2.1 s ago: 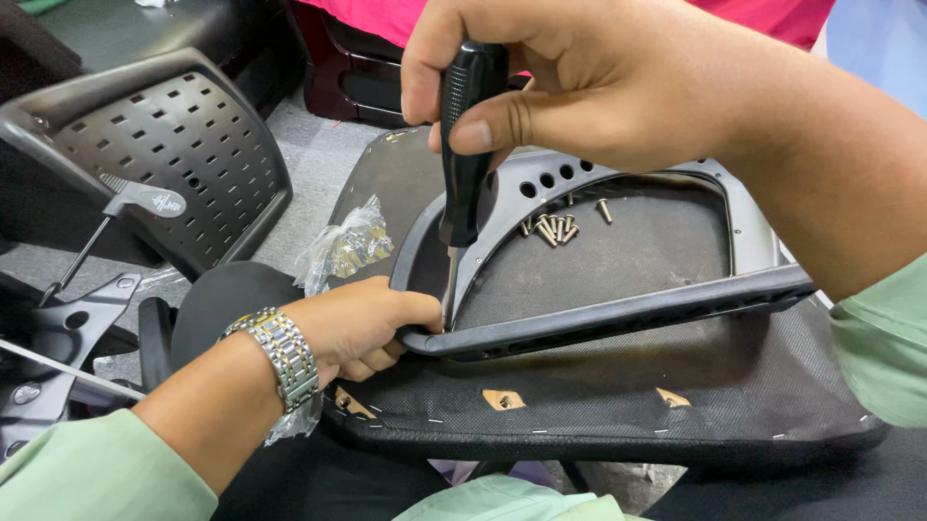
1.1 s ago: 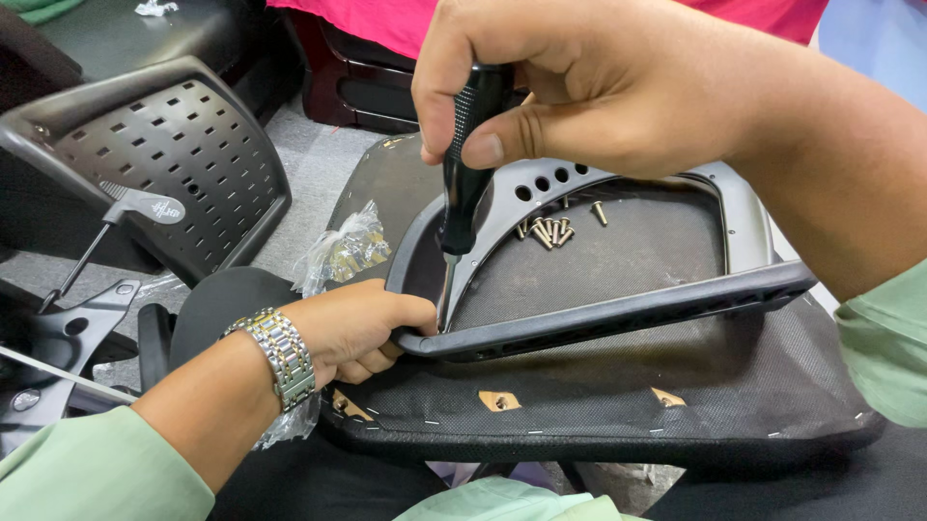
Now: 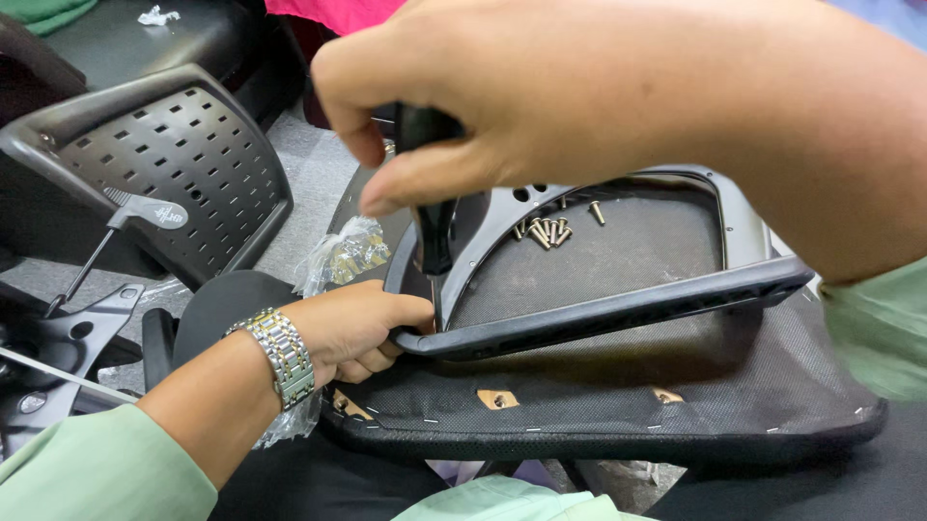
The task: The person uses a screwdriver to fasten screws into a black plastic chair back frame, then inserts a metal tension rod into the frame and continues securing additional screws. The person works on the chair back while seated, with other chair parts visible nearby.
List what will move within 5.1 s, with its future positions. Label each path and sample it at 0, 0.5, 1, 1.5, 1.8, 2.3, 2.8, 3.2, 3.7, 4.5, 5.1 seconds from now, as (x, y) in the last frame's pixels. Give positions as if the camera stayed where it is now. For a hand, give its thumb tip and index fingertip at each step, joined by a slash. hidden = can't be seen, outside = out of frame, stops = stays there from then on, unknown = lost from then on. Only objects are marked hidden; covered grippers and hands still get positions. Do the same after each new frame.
right hand: (402, 204)/(405, 147) (397, 166)/(415, 141) (361, 135)/(394, 123) (371, 141)/(322, 118) (383, 175)/(391, 149) (405, 174)/(431, 163) (410, 181)/(445, 156) (381, 190)/(393, 162) (411, 192)/(429, 159) (400, 170)/(442, 145) (370, 189)/(434, 150)

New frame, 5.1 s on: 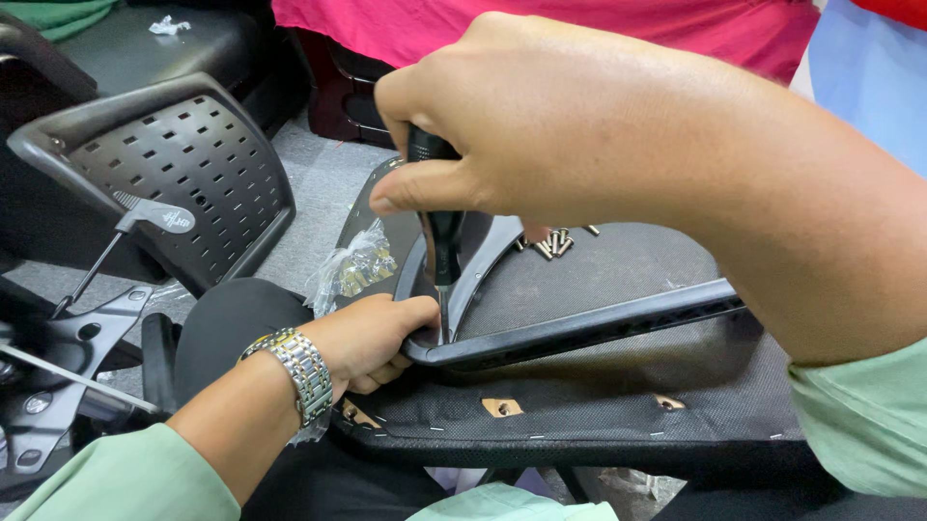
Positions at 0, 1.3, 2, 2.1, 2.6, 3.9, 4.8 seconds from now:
black-handled screwdriver: (443, 247) (772, 67) (732, 323) (623, 313) (512, 326) (561, 211) (678, 261)
black plastic loop frame with holes: (498, 232) (518, 222) (521, 222) (512, 217) (564, 201) (594, 214) (594, 214)
small silver screw: hidden (445, 325) (385, 301) (348, 282) hidden hidden hidden
left hand: (436, 314)/(416, 342) (436, 302)/(407, 335) (369, 282)/(353, 286) (336, 258)/(303, 250) (402, 169)/(378, 137) (415, 159)/(474, 162) (471, 162)/(493, 187)
right hand: (389, 199)/(449, 163) outside (662, 329)/(646, 334) (609, 340)/(578, 339) (494, 328)/(476, 312) (523, 230)/(517, 217) (577, 208)/(576, 203)

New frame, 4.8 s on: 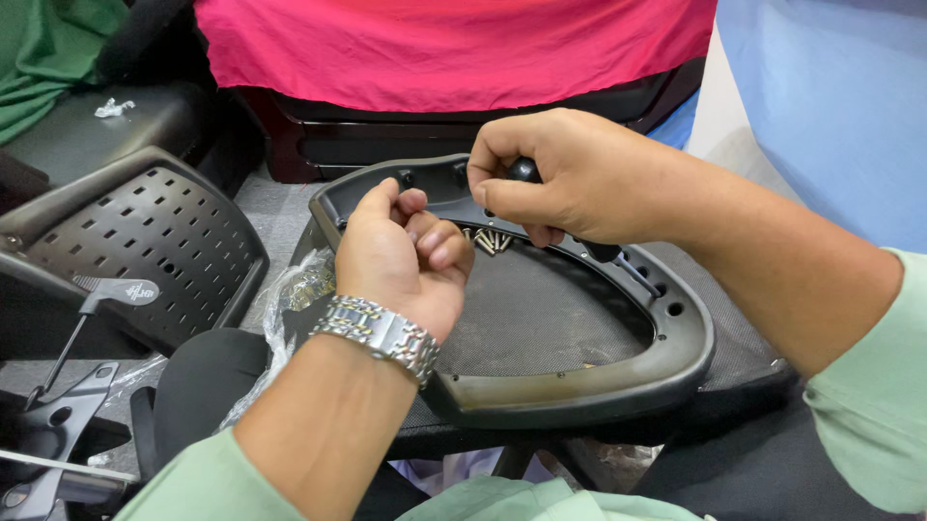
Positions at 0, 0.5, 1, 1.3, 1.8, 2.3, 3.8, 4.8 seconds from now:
black-handled screwdriver: (587, 236) (535, 143) (672, 251) (667, 271) (562, 310) (569, 314) (564, 195) (543, 226)
left hand: (395, 180)/(418, 199) (452, 174)/(480, 194) (538, 231)/(536, 267) (564, 258)/(566, 290) (541, 449)/(499, 402) (549, 446)/(507, 392) (537, 339)/(535, 366) (531, 353)/(536, 366)
right hand: (487, 205)/(489, 201) (485, 188)/(485, 165) (546, 251)/(535, 248) (552, 276)/(551, 265) (550, 365)/(549, 360) (561, 371)/(561, 371) (578, 85)/(543, 45) (533, 136)/(494, 97)

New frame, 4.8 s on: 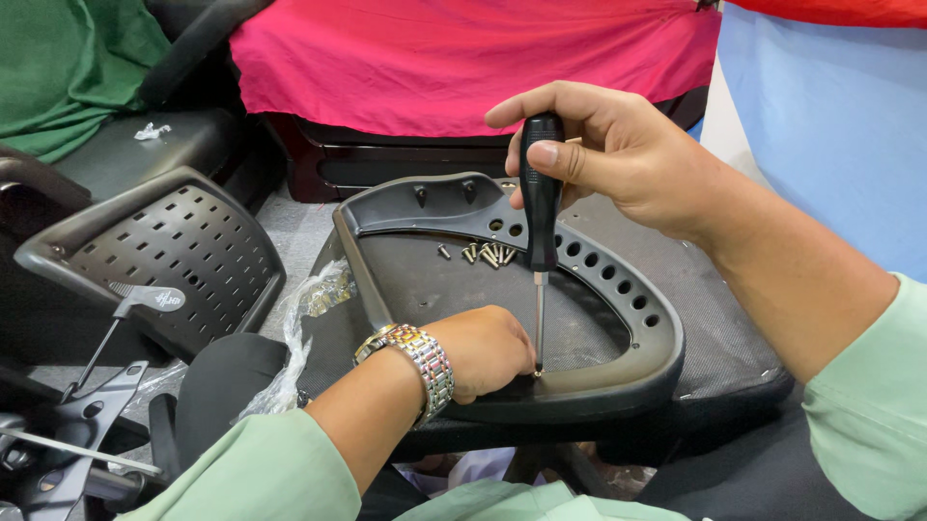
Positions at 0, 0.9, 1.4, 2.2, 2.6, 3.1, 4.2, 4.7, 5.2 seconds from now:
black-handled screwdriver: (542, 239) (545, 242) (542, 250) (519, 252) (524, 262) (518, 262) (520, 263) (528, 263) (532, 256)
left hand: (532, 363)/(538, 376) (529, 370)/(530, 375) (525, 370)/(529, 381) (556, 428)/(519, 374) (560, 426)/(523, 377) stops
right hand: (532, 156)/(497, 121) (537, 158)/(505, 129) (508, 196)/(519, 169) (488, 172)/(453, 167) (487, 178)/(513, 176) (485, 175)/(438, 175) (496, 183)/(446, 194) (502, 197)/(468, 206) (499, 180)/(462, 178)

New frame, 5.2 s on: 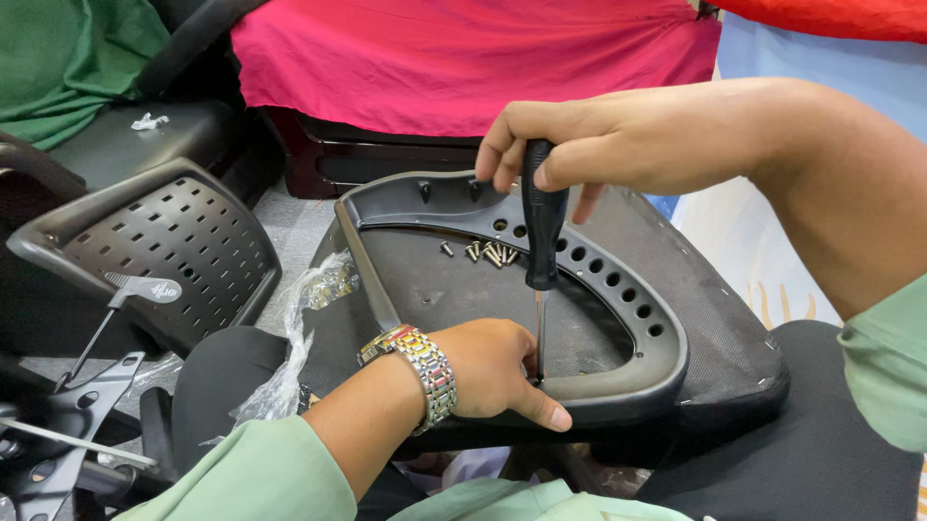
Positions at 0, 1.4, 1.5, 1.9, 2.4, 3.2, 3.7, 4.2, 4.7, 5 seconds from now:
black-handled screwdriver: (542, 259) (601, 136) (588, 158) (538, 240) (544, 271) (692, 256) (712, 264) (742, 295) (751, 292) (763, 288)
left hand: (563, 430)/(529, 380) (552, 358)/(542, 349) (538, 276)/(558, 310) (433, 248)/(504, 239) (434, 233)/(509, 223) (548, 235)/(563, 255) (585, 264)/(592, 285) (611, 349)/(597, 355) (626, 357)/(613, 368) (626, 354)/(609, 366)
right hand: (512, 183)/(473, 180) outside/(606, 40) unknown

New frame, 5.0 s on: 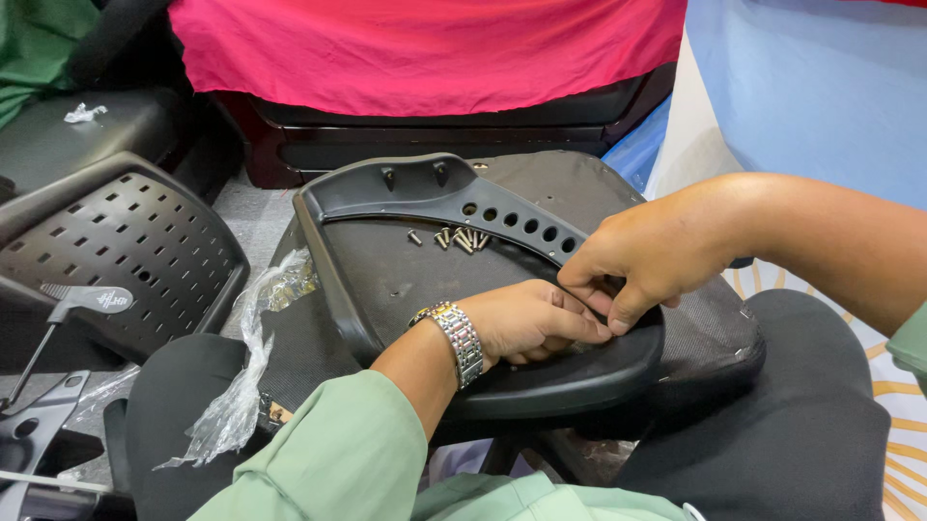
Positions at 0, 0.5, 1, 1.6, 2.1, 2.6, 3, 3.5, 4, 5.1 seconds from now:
black-handled screwdriver: (731, 262) (615, 178) (587, 180) (608, 208) (613, 214) (616, 218) (602, 229) (592, 253) (599, 226) (602, 212)
left hand: (600, 335)/(584, 348) (610, 337)/(586, 354) (605, 334)/(576, 346) (608, 332)/(595, 346) (609, 332)/(598, 346) (610, 333)/(596, 347) (615, 345)/(608, 355) stops
right hand: (612, 344)/(619, 315) (589, 161)/(545, 149) (540, 77)/(549, 84) (553, 122)/(570, 112) (563, 130)/(578, 127) (582, 161)/(576, 162) (585, 193)/(540, 178) (551, 237)/(517, 219) (527, 176)/(478, 156) (557, 150)/(516, 144)

